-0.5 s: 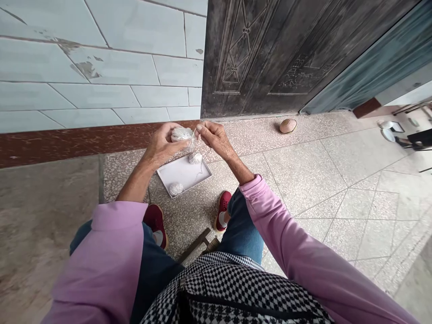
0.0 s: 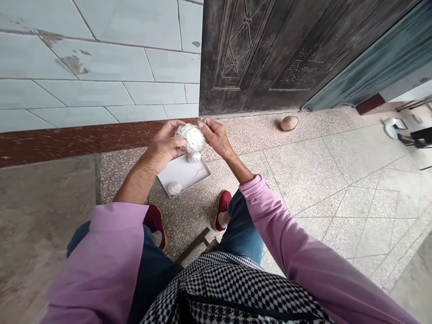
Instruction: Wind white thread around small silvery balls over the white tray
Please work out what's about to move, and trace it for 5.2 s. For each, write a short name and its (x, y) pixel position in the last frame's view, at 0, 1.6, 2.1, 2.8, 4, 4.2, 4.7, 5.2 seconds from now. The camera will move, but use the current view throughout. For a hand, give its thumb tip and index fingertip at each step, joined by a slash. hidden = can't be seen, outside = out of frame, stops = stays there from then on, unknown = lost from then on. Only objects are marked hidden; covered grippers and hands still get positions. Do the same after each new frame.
large ball of white thread: (191, 139) (180, 132) (168, 132) (190, 147) (188, 152) (189, 153) (176, 132) (171, 135)
left hand: (188, 141)/(186, 127) (183, 136)/(174, 125) (184, 140)/(167, 124) (192, 150)/(189, 137) (192, 150)/(189, 146) (193, 151)/(190, 151) (178, 137)/(173, 124) (184, 146)/(169, 128)

